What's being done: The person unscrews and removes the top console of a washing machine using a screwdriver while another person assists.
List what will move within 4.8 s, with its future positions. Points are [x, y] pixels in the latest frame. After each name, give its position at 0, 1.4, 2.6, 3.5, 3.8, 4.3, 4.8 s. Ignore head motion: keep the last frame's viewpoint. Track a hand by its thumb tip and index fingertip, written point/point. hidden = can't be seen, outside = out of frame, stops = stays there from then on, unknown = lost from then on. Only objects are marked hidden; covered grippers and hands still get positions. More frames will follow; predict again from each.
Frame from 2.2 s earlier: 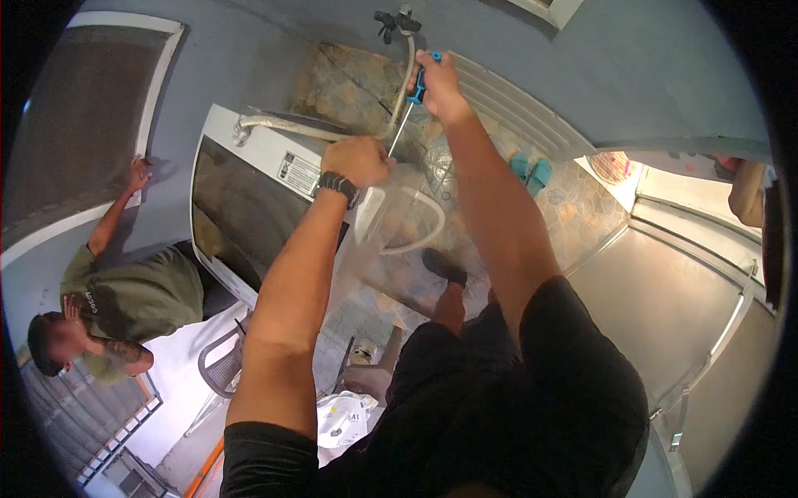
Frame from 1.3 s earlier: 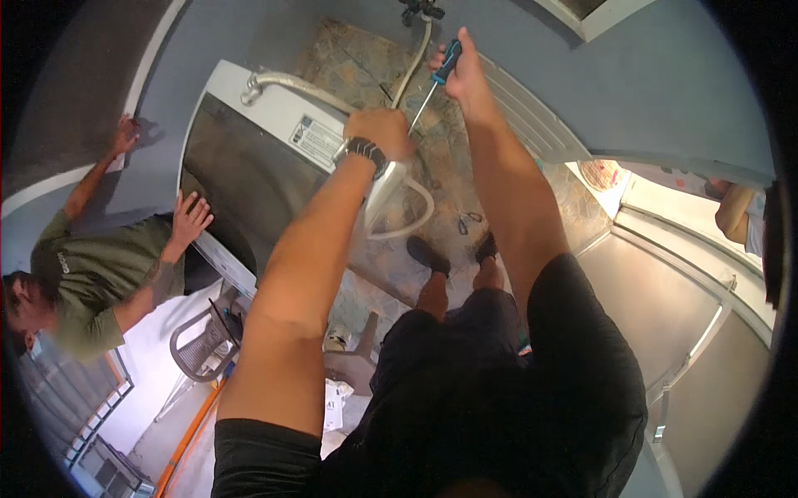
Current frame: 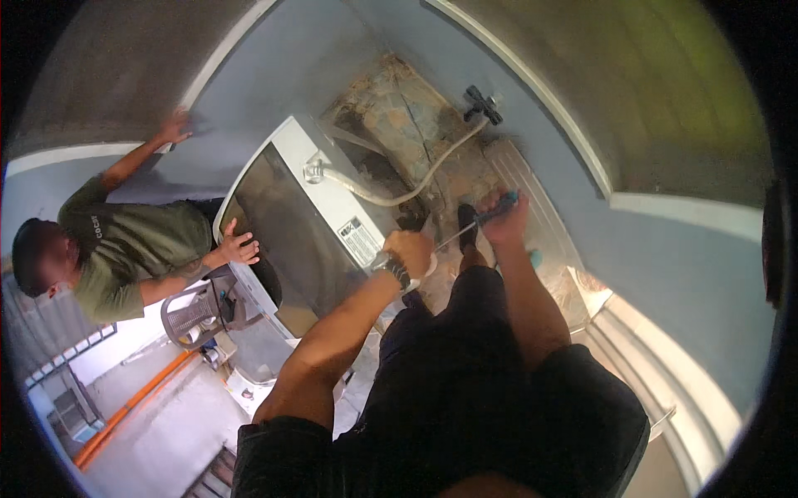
blue and black screwdriver: [476, 222] [478, 183] [360, 82] [359, 87] [363, 81] [354, 83] [362, 82]
left hand: [419, 260]/[419, 255] [433, 267]/[425, 261] [316, 124]/[315, 124] [317, 122]/[318, 123] [325, 117]/[323, 119] [325, 124]/[315, 126] [321, 123]/[317, 123]
right hand: [521, 188]/[505, 193] [517, 134]/[499, 142] [398, 43]/[384, 53] [395, 45]/[381, 61] [402, 47]/[389, 56] [394, 44]/[376, 53] [401, 44]/[385, 52]

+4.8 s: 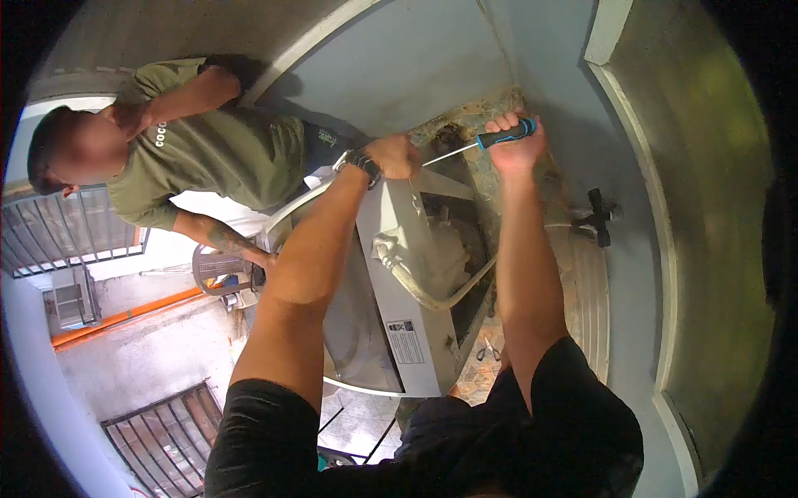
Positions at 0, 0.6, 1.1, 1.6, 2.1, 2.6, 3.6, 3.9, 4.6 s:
blue and black screwdriver: [480, 142] [474, 139] [478, 136] [481, 133] [485, 131] [485, 132] [569, 358] [607, 259] [602, 247]
left hand: [417, 172]/[413, 165] [404, 180]/[404, 172] [393, 162]/[390, 166] [404, 162]/[392, 160] [418, 166]/[413, 159] [423, 170]/[405, 159] [316, 249]/[323, 255] [437, 384]/[438, 383] [441, 386]/[440, 383]
right hand: [542, 113]/[520, 117] [539, 113]/[515, 112] [523, 81]/[503, 86] [517, 89]/[511, 81] [521, 104]/[531, 99] [519, 112]/[537, 96] [580, 332]/[590, 323] [600, 241]/[613, 242] [601, 233]/[613, 234]

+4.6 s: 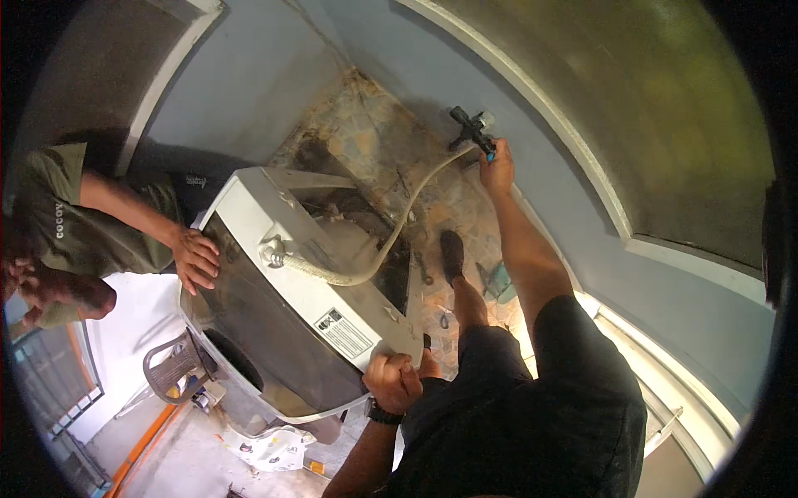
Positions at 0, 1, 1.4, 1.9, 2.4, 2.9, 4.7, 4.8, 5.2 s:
blue and black screwdriver: [490, 157] [495, 250] [467, 404] [389, 428] [351, 417] [354, 428] [352, 428] [351, 428] [346, 425]
left hand: [407, 360]/[404, 359] [411, 342]/[411, 328] [394, 405]/[403, 407] [355, 396]/[363, 395] [313, 394]/[317, 390] [308, 393]/[314, 392] [321, 386]/[324, 384] [320, 386]/[323, 384] [316, 390]/[319, 395]
right hand: [481, 146]/[494, 141] [513, 208]/[506, 200] [516, 406]/[507, 394] [404, 442]/[398, 426] [367, 434]/[366, 419] [362, 440]/[357, 428] [357, 434]/[356, 432] [356, 432]/[354, 434] [348, 434]/[359, 428]

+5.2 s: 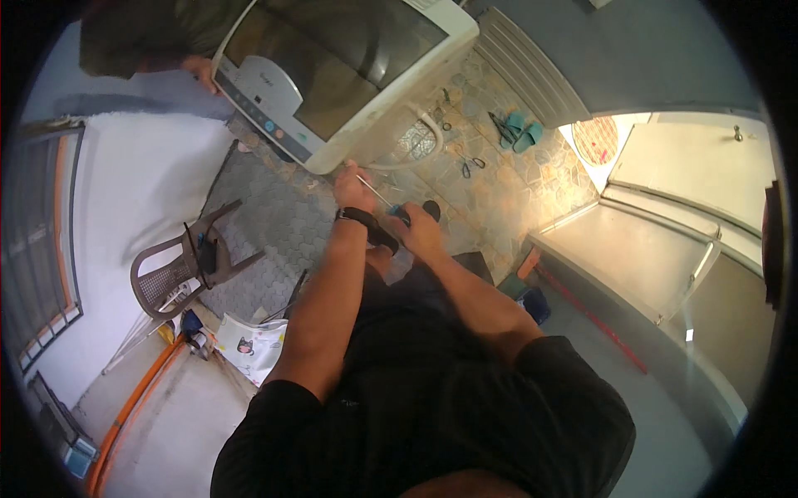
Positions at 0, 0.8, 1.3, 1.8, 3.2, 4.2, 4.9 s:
blue and black screwdriver: [389, 205] [388, 213] [376, 203] [381, 207] [425, 216] [433, 215] [432, 207]
left hand: [351, 162]/[355, 168] [335, 165]/[343, 167] [310, 167]/[336, 175] [341, 171]/[352, 178] [377, 168]/[380, 170] [394, 173]/[397, 178] [382, 173]/[390, 170]
right hand: [392, 216]/[404, 213] [404, 211]/[394, 229] [392, 221]/[399, 224] [394, 222]/[394, 219] [442, 217]/[428, 234] [440, 221]/[445, 224] [440, 218]/[448, 212]

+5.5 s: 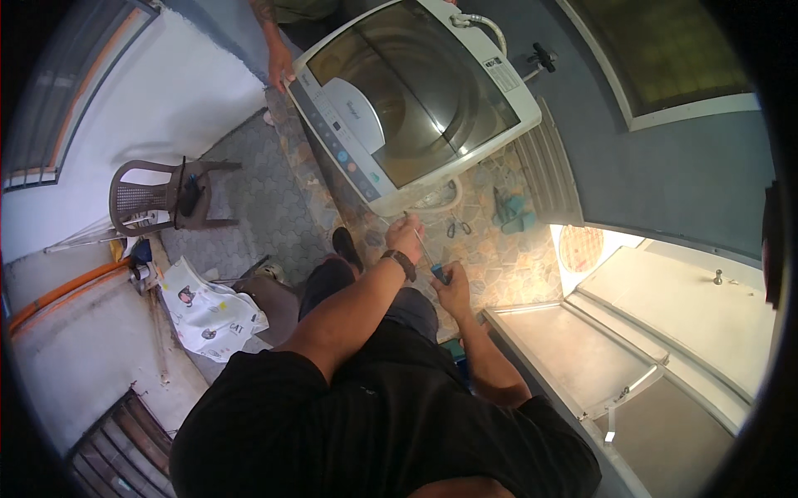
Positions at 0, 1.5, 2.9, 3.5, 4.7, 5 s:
blue and black screwdriver: [433, 263] [448, 199] [286, 39] [285, 41] [284, 43] [273, 46]
left hand: [411, 213]/[412, 218] [334, 212]/[336, 225] [306, 68]/[313, 75] [302, 68]/[311, 74] [306, 70]/[303, 77] [307, 72]/[306, 79]
right hand: [436, 274]/[447, 269] [481, 229]/[459, 176] [267, 24]/[275, 22] [261, 32]/[277, 25] [265, 24]/[266, 33] [258, 24]/[260, 33]

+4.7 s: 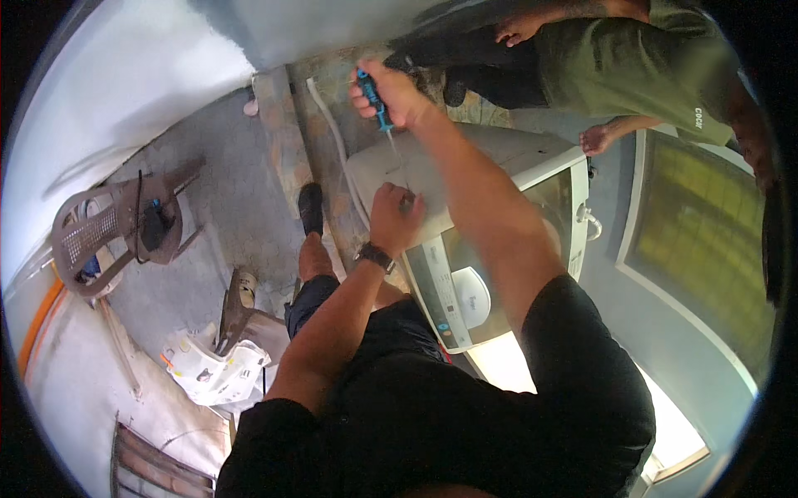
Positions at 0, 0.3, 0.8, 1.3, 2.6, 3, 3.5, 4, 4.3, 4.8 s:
blue and black screwdriver: [387, 128] [372, 130] [393, 126] [383, 123] [372, 69] [469, 67] [494, 329] [498, 380] [495, 379] [482, 368]
left hand: [418, 199]/[407, 201] [416, 198]/[408, 202] [417, 199]/[410, 199] [410, 197]/[403, 197] [383, 191]/[388, 174] [396, 189]/[393, 184] [427, 222]/[431, 223] [492, 337]/[495, 335] [496, 349]/[499, 345] [481, 344]/[485, 340]
right hand: [354, 63]/[351, 80] [344, 62]/[344, 83] [372, 58]/[363, 78] [358, 52]/[351, 65] [364, 60]/[370, 73] [492, 66]/[461, 69] [491, 331]/[494, 317] [493, 368]/[508, 358] [496, 366]/[504, 360] [479, 357]/[487, 351]

